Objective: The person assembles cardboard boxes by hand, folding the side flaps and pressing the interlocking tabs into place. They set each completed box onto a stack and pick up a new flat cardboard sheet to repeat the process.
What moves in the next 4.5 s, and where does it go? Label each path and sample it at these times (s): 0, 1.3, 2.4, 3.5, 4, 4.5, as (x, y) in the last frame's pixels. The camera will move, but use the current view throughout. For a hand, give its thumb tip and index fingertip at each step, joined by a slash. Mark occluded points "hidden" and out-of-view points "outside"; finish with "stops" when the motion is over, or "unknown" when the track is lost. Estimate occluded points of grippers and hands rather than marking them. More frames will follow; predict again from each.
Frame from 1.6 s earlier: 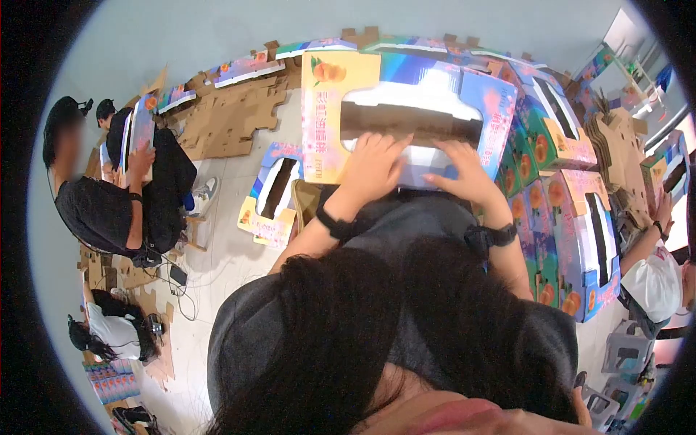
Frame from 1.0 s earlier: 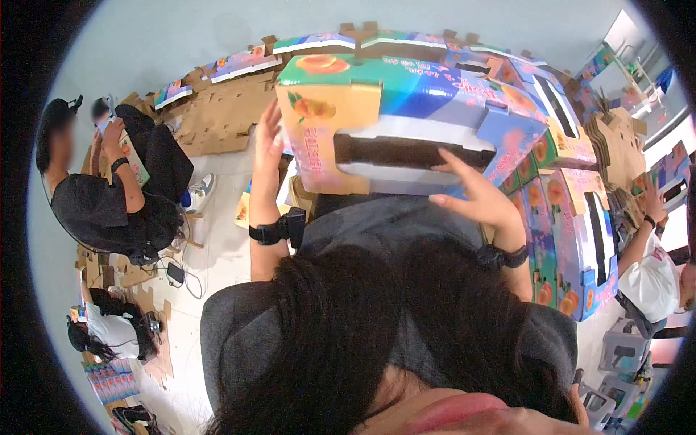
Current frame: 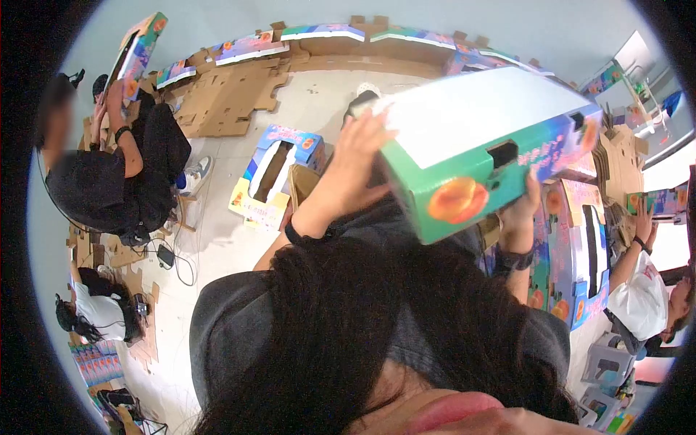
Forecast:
colorful peach-print cardboard box: (489, 150) (583, 109) (571, 116) stops
colorful peach-print cardboard box: (274, 174) (274, 174) (274, 174) (276, 178) (278, 166) (260, 103)
left hand: (386, 182)/(399, 129) (362, 153)/(365, 149) (287, 176)/(275, 161) (299, 195)/(274, 178) (303, 178)/(282, 164) (290, 126)/(266, 117)
right hand: (533, 167)/(508, 156) (570, 118)/(572, 85) (499, 139)/(491, 117) (501, 169)/(497, 153) (496, 168)/(491, 149) (494, 164)/(493, 151)

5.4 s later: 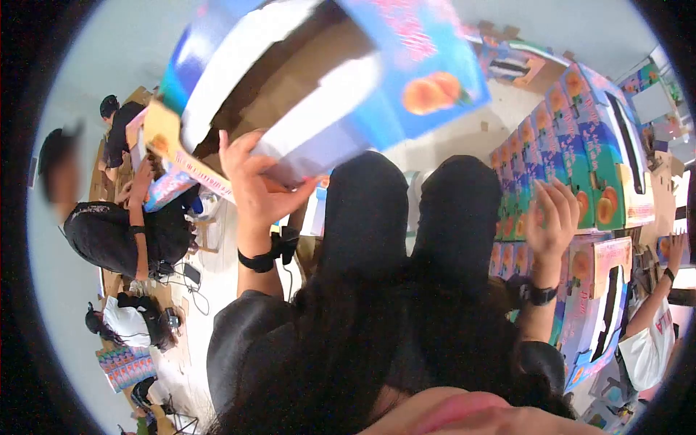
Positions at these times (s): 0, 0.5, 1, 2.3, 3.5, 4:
colorful peach-print cardboard box: (310, 87) (399, 189) (403, 203) (402, 233) (406, 236) (396, 235)
left hand: (314, 174)/(274, 156) (389, 272)/(382, 259) (406, 285)/(396, 245) (276, 176)/(295, 135) (304, 288)/(328, 205) (268, 293)/(313, 194)
right hand: (537, 198)/(538, 189) (467, 277)/(483, 256) (438, 262)/(465, 238) (445, 234)/(460, 222) (579, 306)/(572, 234) (535, 310)/(528, 234)

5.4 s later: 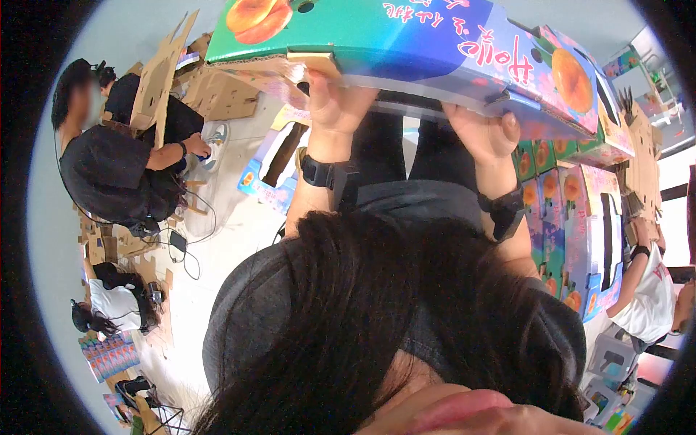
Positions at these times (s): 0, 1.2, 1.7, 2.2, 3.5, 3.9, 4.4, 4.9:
colorful peach-print cardboard box: (413, 65) (435, 105) (431, 111) (431, 140) (578, 64) (501, 54) (422, 87) (421, 92)
left hand: (306, 78)/(345, 23) (249, 304)/(242, 281) (260, 204)/(236, 72) (292, 252)/(276, 101) (352, 137)/(304, 61) (286, 100)/(208, 89) (404, 145)/(401, 99) (421, 142)/(410, 93)
right hand: (515, 124)/(488, 66) (550, 115)/(527, 82) (545, 128)/(512, 108) (549, 181)/(508, 139) (549, 92)/(572, 59) (475, 108)/(483, 32) (418, 157)/(396, 98) (429, 165)/(427, 95)

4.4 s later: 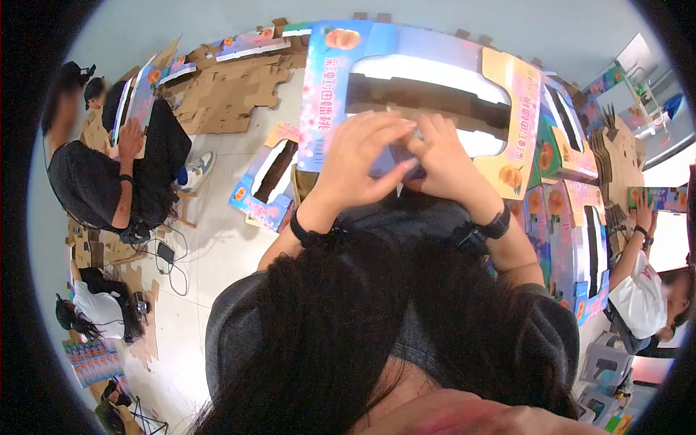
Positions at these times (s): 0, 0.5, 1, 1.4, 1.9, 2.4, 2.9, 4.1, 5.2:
colorful peach-print cardboard box: (419, 109) (417, 116) (422, 119) (423, 129) (421, 134) (428, 133) (431, 133) (429, 131) (415, 125)
left hand: (400, 162)/(400, 119) (416, 160)/(406, 115) (406, 153)/(404, 131) (405, 134)/(434, 132) (348, 79)/(387, 72) (352, 72)/(388, 61) (353, 67)/(390, 59) (340, 71)/(366, 58) (313, 94)/(357, 66)
right hand: (411, 175)/(394, 118) (423, 181)/(424, 116) (421, 184)/(430, 140) (415, 200)/(429, 153) (413, 206)/(426, 162) (411, 207)/(424, 162) (412, 202)/(424, 160) (509, 136)/(478, 117) (499, 99)/(486, 78)

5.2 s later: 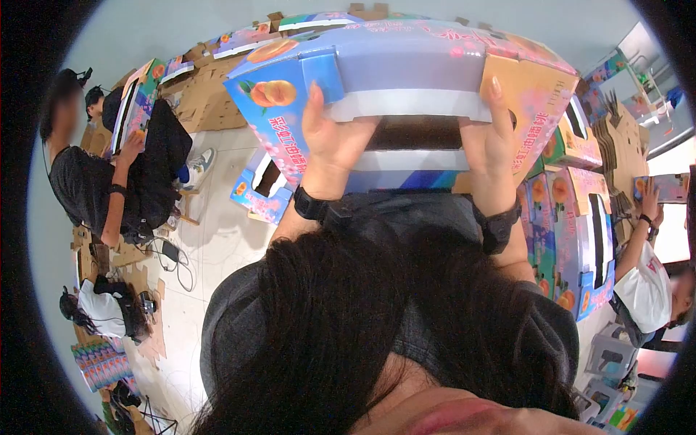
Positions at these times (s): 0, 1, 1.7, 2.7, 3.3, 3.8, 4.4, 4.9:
colorful peach-print cardboard box: (405, 109) (411, 107) (411, 92) (571, 97) (580, 104) stops
colorful peach-print cardboard box: (264, 185) (264, 185) (264, 185) (264, 185) (264, 185) (285, 117) (306, 23) (384, 23)
left hand: (302, 84)/(347, 54) (335, 58)/(367, 43) (387, 71)/(432, 81) (264, 103)/(282, 94) (280, 155)/(270, 157) (301, 194)/(289, 160) (302, 131)/(282, 111) (343, 82)/(362, 20)
right hand: (495, 81)/(481, 61) (440, 179)/(438, 127) (442, 165)/(444, 110) (565, 105)/(586, 99) (455, 119)/(455, 84) (434, 119)/(439, 86) (431, 114)/(439, 82) (459, 100)/(472, 74)

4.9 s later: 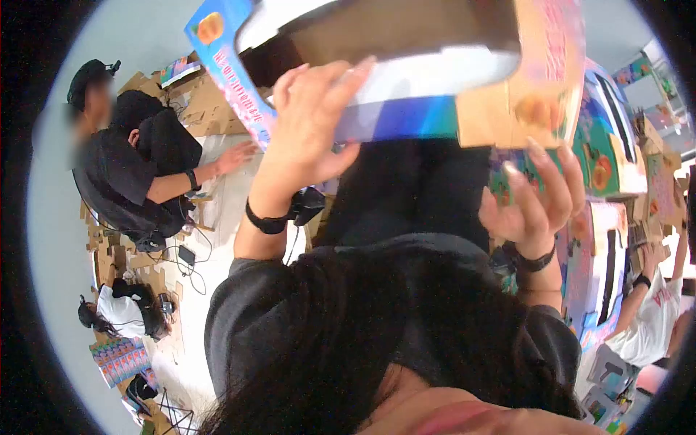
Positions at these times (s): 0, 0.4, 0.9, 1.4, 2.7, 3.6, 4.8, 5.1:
colorful peach-print cardboard box: (397, 54) (459, 171) (461, 206) (436, 152) (452, 197) (448, 205) (434, 125) (437, 154)
left hand: (347, 136)/(365, 67) (440, 204)/(479, 163) (439, 224)/(460, 197) (433, 313)/(480, 264) (362, 269)/(417, 186) (345, 250)/(393, 171) (468, 152)/(468, 114) (457, 134)/(454, 118)
right hand: (485, 180)/(506, 158) (456, 189)/(482, 153) (494, 234)/(513, 226) (570, 227)/(598, 206) (575, 274)/(593, 240) (557, 282)/(580, 244) (517, 128)/(531, 115) (482, 131)/(491, 124)

